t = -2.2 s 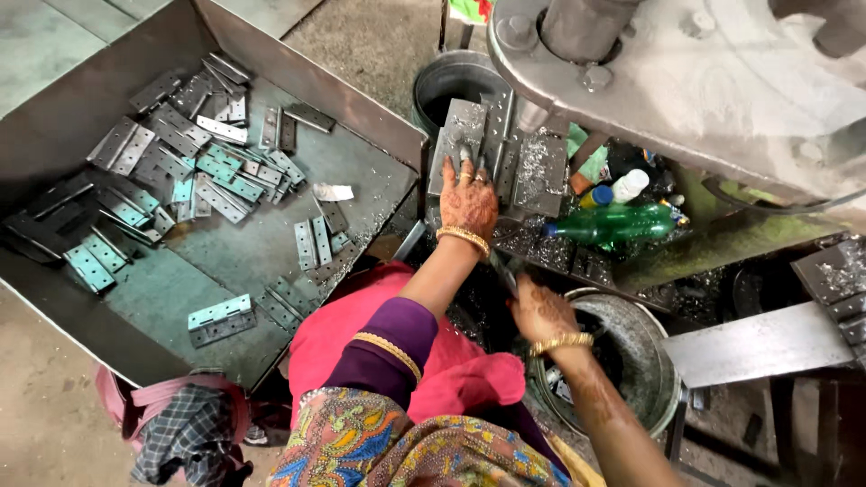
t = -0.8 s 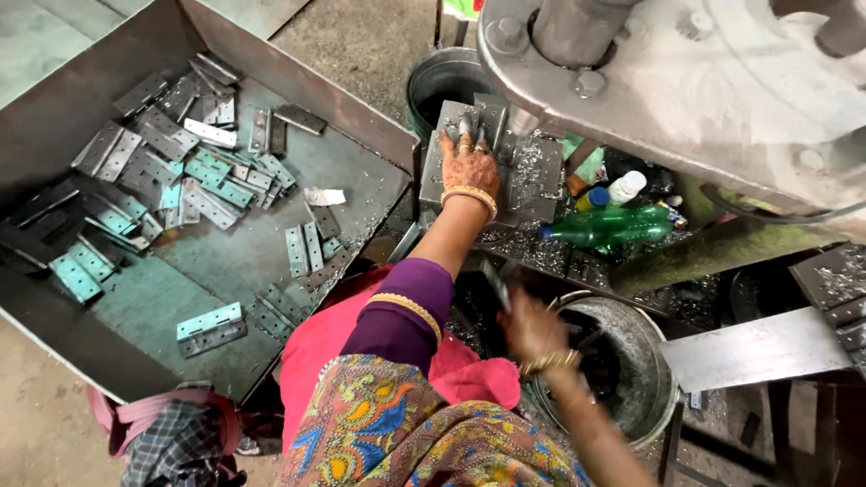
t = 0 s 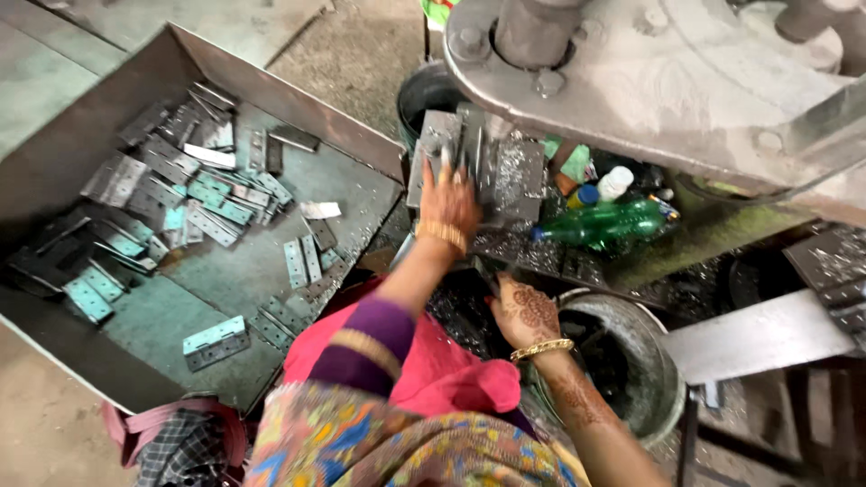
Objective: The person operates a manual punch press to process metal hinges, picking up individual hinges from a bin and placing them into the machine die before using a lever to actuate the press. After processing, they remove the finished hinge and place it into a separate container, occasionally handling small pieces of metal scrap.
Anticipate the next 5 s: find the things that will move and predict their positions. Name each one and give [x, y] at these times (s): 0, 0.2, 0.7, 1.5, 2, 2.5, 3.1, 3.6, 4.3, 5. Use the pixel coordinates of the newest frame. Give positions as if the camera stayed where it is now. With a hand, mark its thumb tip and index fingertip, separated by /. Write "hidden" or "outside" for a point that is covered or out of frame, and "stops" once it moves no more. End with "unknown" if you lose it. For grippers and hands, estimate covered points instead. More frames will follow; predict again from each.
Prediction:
metal press lever handle: [490, 277] [488, 270] [488, 270] [494, 302] [494, 309] [491, 302] [492, 309] [492, 300] [499, 301] [500, 289]
steel hinge: [475, 152] [475, 209] [481, 200] [476, 159] [476, 148] [469, 138] [473, 136] [473, 136] [473, 136] [478, 115]
steel hinge: [302, 260] [302, 260] [302, 260] [302, 260] [302, 260] [302, 260] [312, 249] [405, 167] [471, 167] [477, 153]
left hand: [468, 195]/[466, 177] [466, 235]/[472, 219] [468, 223]/[464, 218] [477, 190]/[471, 176] [475, 184]/[470, 164] [473, 185]/[468, 173] [306, 266]/[299, 256] [401, 207]/[402, 193] [478, 194]/[471, 177] [480, 184]/[472, 179]
right hand: [491, 302]/[502, 278] [487, 297]/[501, 277] [484, 302]/[500, 276] [496, 325]/[510, 302] [494, 332]/[509, 314] [495, 331]/[504, 322] [491, 331]/[500, 318] [490, 324]/[509, 310] [496, 325]/[511, 303] [503, 319]/[516, 296]

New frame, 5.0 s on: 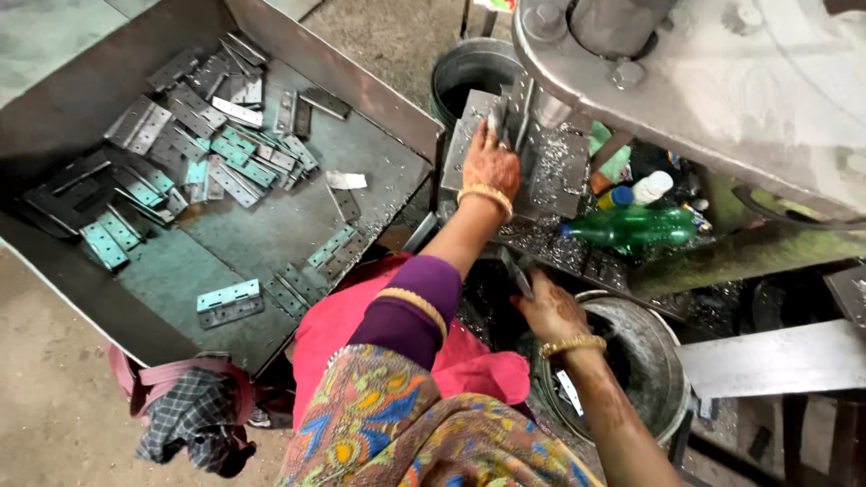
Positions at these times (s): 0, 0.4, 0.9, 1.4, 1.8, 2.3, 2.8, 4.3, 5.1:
steel hinge: [516, 133] [520, 124] [518, 151] [519, 161] [516, 153] [519, 143] [518, 149] [523, 119] [519, 115]
left hand: [513, 165]/[504, 159] [510, 159]/[505, 152] [502, 193]/[504, 175] [523, 185]/[517, 178] [515, 185]/[504, 183] [510, 182]/[503, 172] [506, 188]/[499, 185] [524, 163]/[514, 147] [380, 210]/[378, 194]
right hand: [517, 305]/[531, 284] [514, 305]/[529, 286] [513, 286]/[537, 260] [508, 288]/[530, 257] [509, 294]/[529, 270] [512, 307]/[529, 289] [508, 315]/[521, 302] [512, 311]/[526, 287] [524, 280]/[543, 254]

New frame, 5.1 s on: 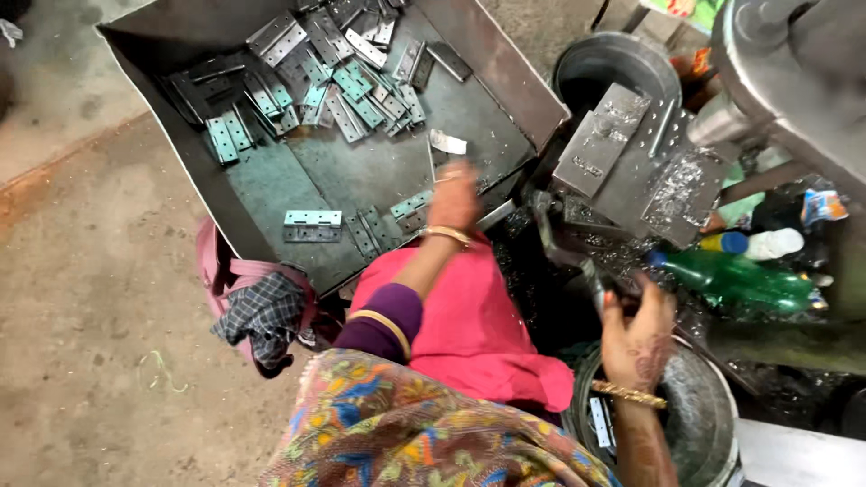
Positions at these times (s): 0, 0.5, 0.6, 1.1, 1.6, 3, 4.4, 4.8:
steel hinge: [415, 211] [409, 209] [410, 204] [622, 187] [627, 173] [633, 167] [641, 159] [642, 160]
left hand: [470, 185]/[473, 168] [406, 211]/[395, 197] [404, 207]/[393, 198] [604, 216]/[618, 194] [614, 212]/[615, 195] [614, 199]/[609, 189] [616, 187]/[616, 177] [611, 185]/[612, 181]
right hand: [606, 299]/[635, 278] [606, 279]/[626, 258] [607, 278]/[627, 259] [602, 286]/[625, 268] [594, 286]/[616, 270] [589, 308]/[608, 297] [593, 305]/[607, 293] [590, 317]/[608, 303]

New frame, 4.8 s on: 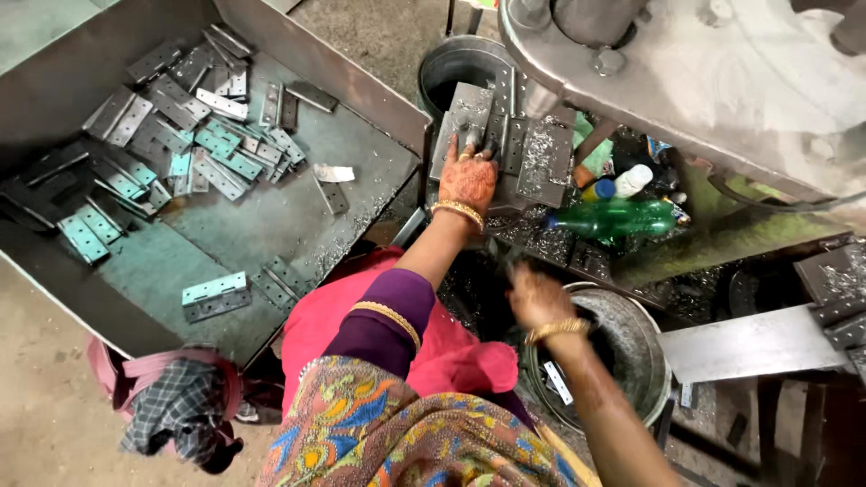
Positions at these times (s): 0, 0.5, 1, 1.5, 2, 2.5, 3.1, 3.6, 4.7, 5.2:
metal press lever handle: [505, 264] [503, 271] [509, 241] [508, 257] [503, 261] [498, 265] [506, 247] [513, 259] [503, 278] [499, 279]
steel hinge: [503, 141] [501, 135] [507, 133] [506, 129] [504, 117] [504, 109] [490, 188] [504, 162] [511, 128] [502, 122]
left hand: [488, 169]/[489, 165] [489, 168]/[489, 165] [500, 159]/[495, 155] [494, 154]/[491, 144] [495, 146]/[488, 145] [494, 144]/[493, 132] [484, 218]/[494, 200] [508, 191]/[502, 186] [493, 168]/[492, 149] [492, 159]/[488, 150]
right hand: [509, 290]/[521, 272] [506, 299]/[519, 284] [521, 260]/[525, 256] [510, 284]/[520, 267] [507, 291]/[518, 273] [504, 297]/[517, 276] [505, 275]/[517, 267] [505, 279]/[519, 270] [497, 303]/[513, 288] [499, 305]/[513, 290]

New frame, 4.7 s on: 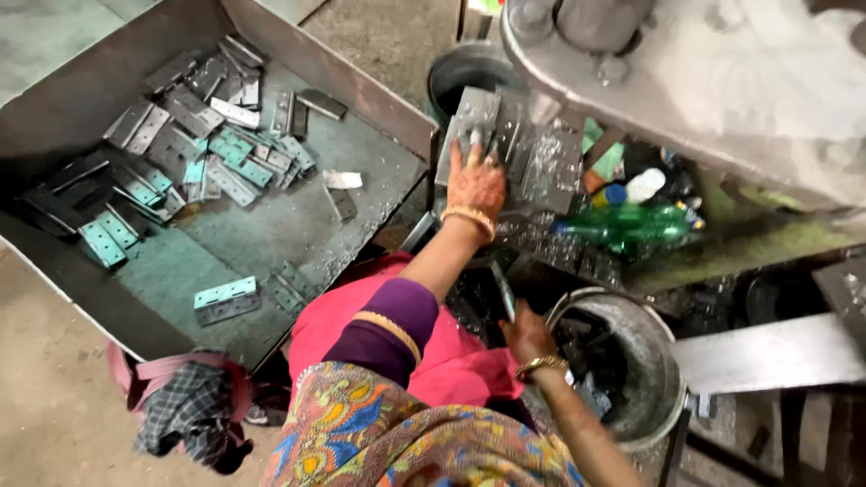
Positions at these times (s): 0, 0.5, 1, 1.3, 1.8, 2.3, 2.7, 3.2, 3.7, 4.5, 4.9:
metal press lever handle: [503, 291] [500, 292] [498, 305] [463, 253] [463, 253] [463, 253] [463, 253] [491, 258] [510, 262] [511, 279] [511, 282]
steel hinge: [509, 145] [500, 139] [503, 134] [509, 130] [509, 130] [509, 130] [509, 130] [509, 130] [509, 130] [513, 104] [512, 99]
dark steel hinge: [340, 203] [340, 203] [340, 203] [328, 221] [338, 219] [434, 238] [464, 236] [461, 190] [496, 176] [505, 149] [506, 142]
left hand: [491, 184]/[491, 165] [490, 175]/[487, 166] [460, 175]/[463, 154] [337, 222]/[320, 211] [332, 226]/[323, 210] [424, 245]/[417, 215] [450, 238]/[441, 211] [453, 193]/[447, 173] [494, 206]/[489, 193] [497, 190]/[495, 168] [498, 175]/[492, 169]
right hand: [499, 316]/[514, 300] [501, 318]/[514, 303] [498, 314]/[513, 290] [509, 258]/[521, 232] [489, 267]/[496, 248] [439, 280]/[451, 235] [470, 256]/[470, 225] [501, 225]/[516, 185] [524, 294]/[522, 274] [509, 311]/[525, 297] [509, 311]/[523, 293]

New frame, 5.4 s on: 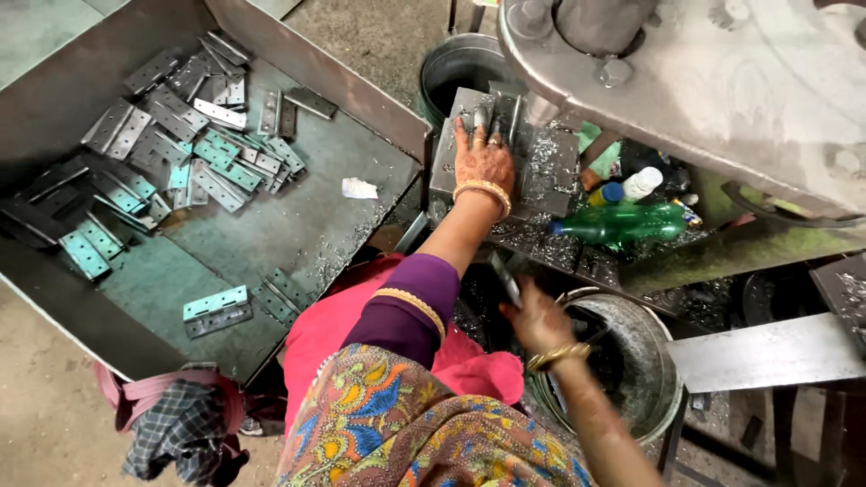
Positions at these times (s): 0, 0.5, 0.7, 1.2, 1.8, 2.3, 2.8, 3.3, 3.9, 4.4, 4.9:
metal press lever handle: [506, 281] [521, 260] [521, 260] [511, 270] [512, 282] [504, 295] [506, 291] [499, 299] [506, 262] stops
dark steel hinge: [510, 122] [510, 186] [523, 188] [504, 177] [508, 152] [511, 134] [512, 126] [503, 126] stops
shiny steel hinge: [216, 311] [216, 311] [216, 311] [216, 311] [216, 311] [216, 311] [216, 311] [216, 311] [264, 253] [275, 248] [492, 175]
dull steel hinge: [281, 298] [281, 298] [281, 298] [281, 298] [281, 298] [281, 298] [281, 298] [281, 298] [298, 284] [312, 273] [312, 273]
left hand: [504, 159]/[499, 144] [493, 221]/[501, 200] [526, 194]/[532, 183] [495, 208]/[490, 196] [501, 185]/[496, 177] [506, 175]/[499, 163] [499, 173]/[495, 158] [463, 170]/[463, 154] [264, 266]/[256, 251] [281, 264]/[265, 259] [494, 205]/[496, 190]
right hand: [506, 309]/[522, 288] [523, 267]/[549, 237] [522, 267]/[547, 237] [501, 283]/[525, 251] [508, 306]/[523, 287] [500, 317]/[516, 301] [500, 322]/[516, 306] [495, 318]/[509, 302] [509, 266]/[517, 251] [504, 259]/[514, 243] [509, 266]/[522, 247]

